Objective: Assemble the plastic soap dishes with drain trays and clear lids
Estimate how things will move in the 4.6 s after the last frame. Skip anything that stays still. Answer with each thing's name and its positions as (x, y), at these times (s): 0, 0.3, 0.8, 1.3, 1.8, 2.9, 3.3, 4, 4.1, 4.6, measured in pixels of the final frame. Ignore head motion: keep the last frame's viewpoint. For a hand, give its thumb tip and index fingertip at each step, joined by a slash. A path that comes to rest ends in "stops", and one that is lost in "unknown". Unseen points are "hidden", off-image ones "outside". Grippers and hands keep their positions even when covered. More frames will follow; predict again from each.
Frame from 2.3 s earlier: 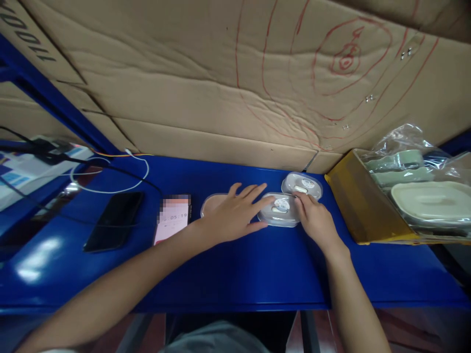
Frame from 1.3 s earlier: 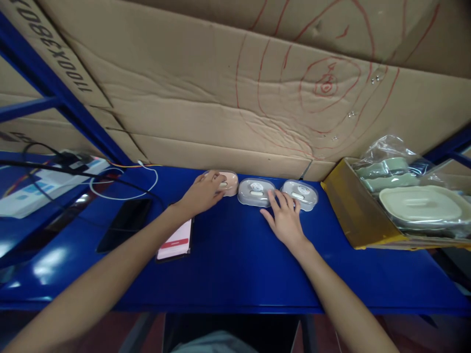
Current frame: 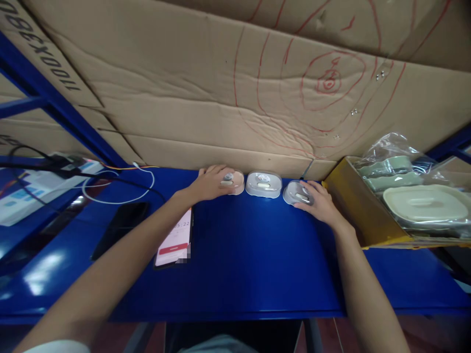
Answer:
pink drain tray: (226, 182) (226, 182) (226, 183) (226, 183) (228, 185) (227, 215) (235, 253) (235, 221) (235, 221) (231, 219)
clear lid with sticker: (227, 179) (227, 179) (230, 208) (227, 214) (227, 188) stops
cream soap dish base: hidden hidden (226, 184) (226, 184) (228, 186) (228, 217) (234, 253) (235, 222) (235, 222) (231, 222)
left hand: (234, 189)/(234, 173) (235, 189)/(234, 173) (234, 221)/(237, 198) (235, 214)/(235, 199) (222, 198)/(224, 182) (222, 234)/(232, 226) (227, 273)/(232, 264) (234, 238)/(241, 210) (230, 237)/(238, 211) (232, 234)/(233, 210)
right hand: (295, 203)/(300, 183) (292, 200)/(298, 180) (274, 206)/(274, 190) (252, 203)/(248, 190) (235, 194)/(231, 190) (230, 231)/(222, 217) (233, 232)/(226, 223) (241, 215)/(234, 212) (242, 215)/(233, 215) (240, 218)/(230, 220)

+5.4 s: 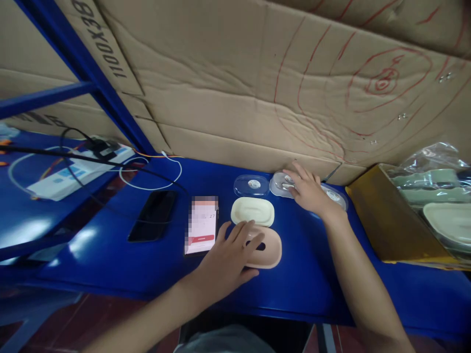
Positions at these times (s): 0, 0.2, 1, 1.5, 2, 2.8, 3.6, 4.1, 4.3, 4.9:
pink drain tray: (258, 247) (258, 246) (255, 241) (255, 241) (254, 242) (256, 211) (255, 212) (254, 212) (253, 213) (256, 216)
left hand: (256, 272)/(264, 241) (265, 274)/(276, 239) (236, 206)/(249, 195) (240, 209)/(248, 198) (246, 218)/(252, 205) (246, 229)/(248, 193) (240, 225)/(252, 198) (246, 227)/(253, 202) (247, 205)/(252, 188) (246, 194)/(251, 177)
right hand: (293, 186)/(283, 172) (291, 190)/(287, 170) (269, 209)/(256, 197) (264, 259)/(255, 217) (268, 266)/(254, 230) (263, 230)/(260, 207) (263, 228)/(256, 215) (263, 230)/(257, 217) (260, 231)/(255, 218) (266, 232)/(259, 219)

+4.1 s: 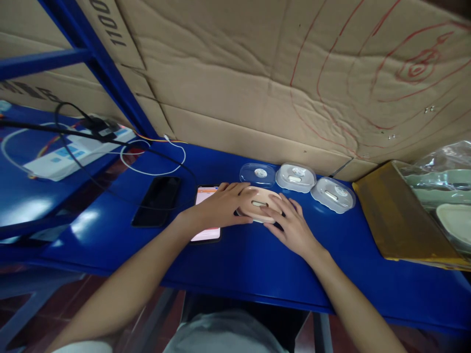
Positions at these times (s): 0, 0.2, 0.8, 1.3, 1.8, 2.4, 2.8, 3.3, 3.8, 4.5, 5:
pink drain tray: (260, 204) (258, 205) (262, 208) (264, 207) (260, 207) (257, 205) (260, 201) (261, 201) (251, 173) (245, 178) (245, 178)
clear lid with sticker: (258, 174) (258, 174) (258, 174) (265, 202) (261, 203) (259, 203) (262, 199) (262, 198) (252, 170) (245, 174) (245, 174)
cream soap dish base: (259, 207) (258, 205) (261, 208) (263, 208) (259, 208) (257, 207) (258, 202) (258, 202) (249, 175) hidden hidden
gray drain tray: (295, 179) (295, 179) (295, 179) (295, 179) (295, 179) (295, 179) (295, 179) (295, 179) (295, 179) (289, 197) (280, 206)
clear lid with sticker: (296, 176) (296, 176) (296, 176) (296, 176) (296, 176) (296, 176) (296, 176) (296, 176) (296, 176) (289, 191) (286, 177)
left hand: (252, 218)/(259, 193) (254, 196)/(259, 180) (252, 185)/(257, 168) (251, 214)/(261, 194) (249, 221)/(257, 197) (245, 220)/(255, 197) (249, 215)/(258, 192) (248, 214)/(254, 189) (242, 185)/(246, 167) (288, 209)/(290, 186) (290, 191)/(286, 174)
right hand: (268, 222)/(262, 209) (265, 223)/(261, 210) (271, 225)/(264, 211) (272, 222)/(273, 197) (271, 223)/(265, 203) (271, 219)/(262, 201) (275, 216)/(266, 197) (277, 217)/(263, 200) (289, 205)/(287, 186) (303, 203)/(302, 186) (289, 215)/(285, 204)

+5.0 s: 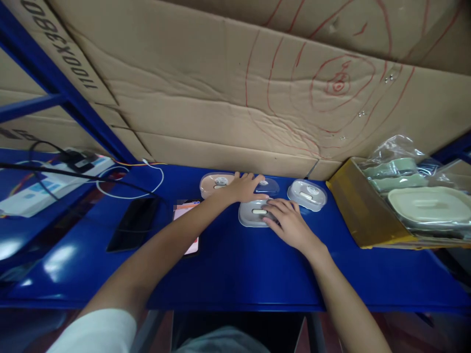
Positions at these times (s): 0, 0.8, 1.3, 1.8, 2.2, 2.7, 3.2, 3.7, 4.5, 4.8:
gray drain tray: (258, 213) (258, 211) (260, 198) (260, 200) (258, 208) (258, 206) (258, 205) (260, 206) (257, 208) (256, 210)
cream soap dish base: (258, 212) (259, 219) (255, 218) (254, 232) (256, 242) (257, 242) (256, 244) (252, 242) (247, 221) (249, 221)
left hand: (267, 197)/(262, 181) (262, 233)/(267, 217) (262, 246)/(257, 242) (264, 253)/(258, 250) (266, 268)/(259, 263) (251, 268)/(260, 238) (245, 263)/(257, 235) (236, 257)/(249, 228) (242, 234)/(240, 205) (244, 233)/(242, 200)
right hand: (265, 220)/(262, 210) (265, 221)/(261, 214) (267, 213)/(264, 205) (266, 215)/(263, 206) (263, 221)/(257, 213) (265, 219)/(261, 212) (265, 221)/(260, 208) (265, 221)/(265, 201) (264, 224)/(264, 204) (263, 226)/(261, 206)

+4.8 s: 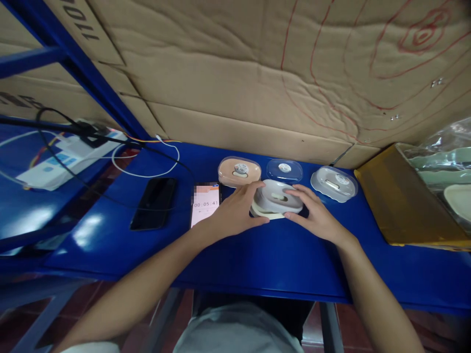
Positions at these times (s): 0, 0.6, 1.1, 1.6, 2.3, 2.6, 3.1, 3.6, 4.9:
pink drain tray: (240, 174) (240, 174) (240, 174) (240, 174) (240, 174) (240, 174) (240, 174) (241, 174) (256, 193)
clear lid with sticker: (241, 170) (241, 170) (241, 170) (241, 170) (241, 170) (241, 170) (241, 170) (241, 171) (256, 187)
gray drain tray: (279, 197) (275, 204) (274, 204) (275, 204) (275, 205) (275, 206) (274, 205) (275, 204) (301, 188)
cream soap dish base: (272, 208) (274, 206) (274, 205) (275, 205) (275, 206) (275, 206) (274, 206) (275, 204) (301, 189)
left hand: (267, 220)/(264, 185) (263, 223)/(271, 193) (262, 223)/(270, 196) (264, 223)/(271, 197) (264, 222)/(274, 200) (264, 222)/(274, 200) (271, 212)/(272, 189) (253, 192)/(253, 172) (259, 208)/(254, 180)
right hand: (287, 214)/(285, 193) (284, 221)/(280, 199) (283, 220)/(279, 198) (283, 221)/(279, 196) (282, 215)/(278, 194) (282, 214)/(277, 196) (278, 219)/(278, 190) (277, 221)/(278, 189) (281, 210)/(274, 197)

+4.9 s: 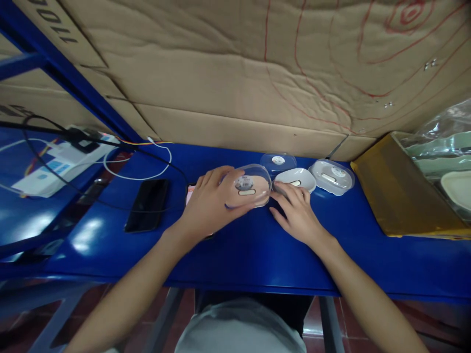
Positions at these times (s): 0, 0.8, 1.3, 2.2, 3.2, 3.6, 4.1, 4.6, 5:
pink drain tray: (246, 190) (248, 186) (246, 186) (261, 231) (263, 211) (260, 222) (260, 222) (262, 223) (264, 221)
clear lid with sticker: (246, 184) (261, 223) (257, 220) (251, 181) stops
cream soap dish base: (247, 192) (248, 187) (245, 187) (235, 160) stops
left hand: (251, 205)/(244, 177) (252, 202)/(251, 178) (249, 200)/(249, 187) (257, 248)/(257, 225) (260, 223)/(263, 202) (249, 226)/(248, 214) (230, 173)/(236, 148) (228, 172)/(234, 144) (228, 171)/(231, 147)
right hand: (274, 206)/(267, 193) (270, 216)/(264, 211) (264, 221)/(261, 215) (280, 205)/(270, 201) (264, 220)/(261, 214) (266, 218)/(258, 210) (261, 237)/(257, 207) (274, 242)/(258, 210) (277, 240)/(264, 211)

